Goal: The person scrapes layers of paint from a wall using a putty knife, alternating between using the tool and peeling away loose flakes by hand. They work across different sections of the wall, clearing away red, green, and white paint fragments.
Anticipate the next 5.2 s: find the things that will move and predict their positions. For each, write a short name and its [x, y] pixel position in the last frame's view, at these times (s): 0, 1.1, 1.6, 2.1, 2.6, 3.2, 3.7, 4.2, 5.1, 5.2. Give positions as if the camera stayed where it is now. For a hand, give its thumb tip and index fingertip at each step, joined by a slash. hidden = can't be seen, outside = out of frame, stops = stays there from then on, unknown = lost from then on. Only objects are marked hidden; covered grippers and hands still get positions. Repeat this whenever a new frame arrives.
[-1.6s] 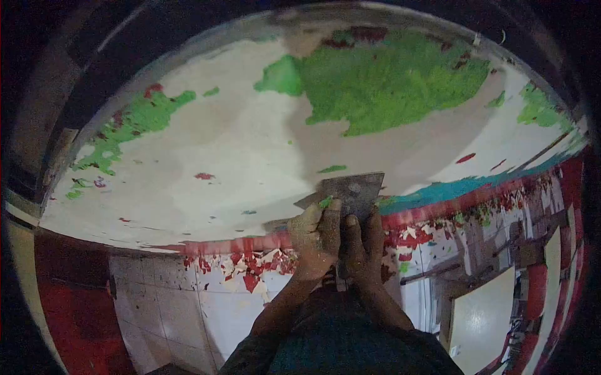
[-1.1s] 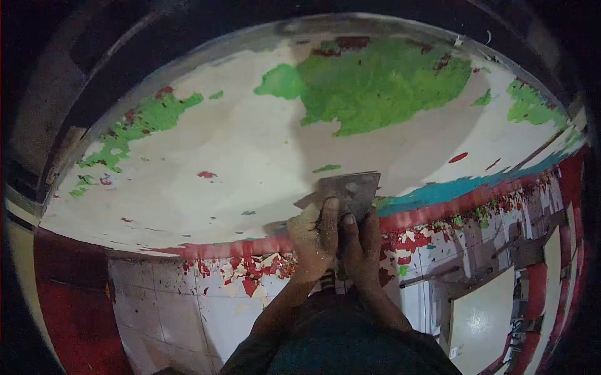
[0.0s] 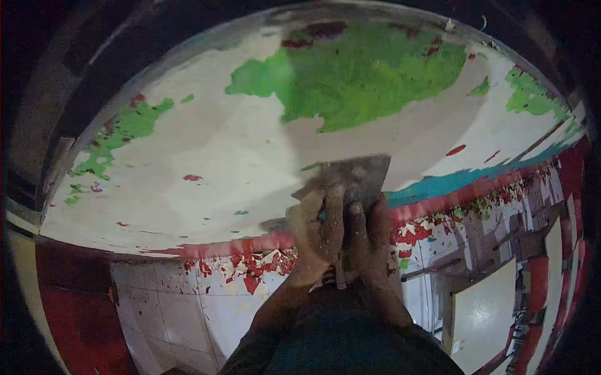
metal putty knife: [359, 181] [352, 187] [350, 181] [347, 185] [347, 182] [344, 186] [386, 245] [406, 268] [381, 196] [386, 198]
left hand: [342, 190]/[335, 186] [331, 204]/[331, 203] [328, 193]/[333, 200] [326, 198]/[329, 201] [323, 197]/[324, 206] [324, 192]/[324, 203] [303, 236]/[307, 215] [367, 253]/[365, 245] [371, 198]/[374, 206] [375, 197]/[378, 201]
right hand: [357, 207]/[358, 196] [352, 212]/[354, 201] [349, 210]/[351, 201] [349, 215]/[352, 199] [346, 211]/[352, 199] [346, 209]/[347, 197] [399, 263]/[403, 251] [415, 284]/[417, 270] [382, 215]/[382, 205] [383, 216]/[386, 205]

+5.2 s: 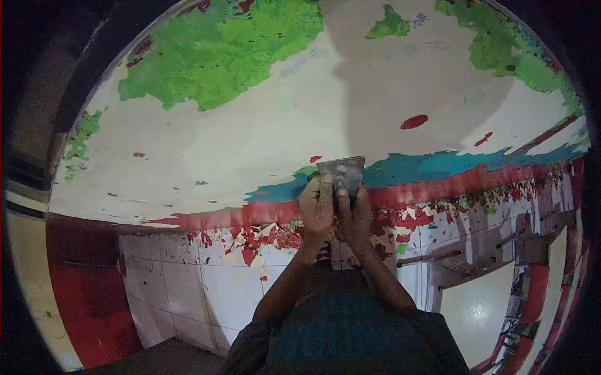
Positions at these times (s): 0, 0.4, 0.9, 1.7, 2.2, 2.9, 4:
metal putty knife: [343, 174] [341, 174] [344, 176] [337, 176] [356, 190] [328, 176] [339, 203]
left hand: [325, 173]/[334, 178] [325, 178]/[332, 183] [321, 182]/[319, 181] [314, 186]/[309, 162] [329, 197]/[333, 179] [296, 169]/[310, 159] [315, 201]/[332, 197]
right hand: [339, 194]/[347, 182] [340, 192]/[344, 183] [344, 191]/[345, 187] [338, 188]/[337, 178] [350, 198]/[350, 185] [322, 191]/[320, 186] [327, 211]/[327, 199]

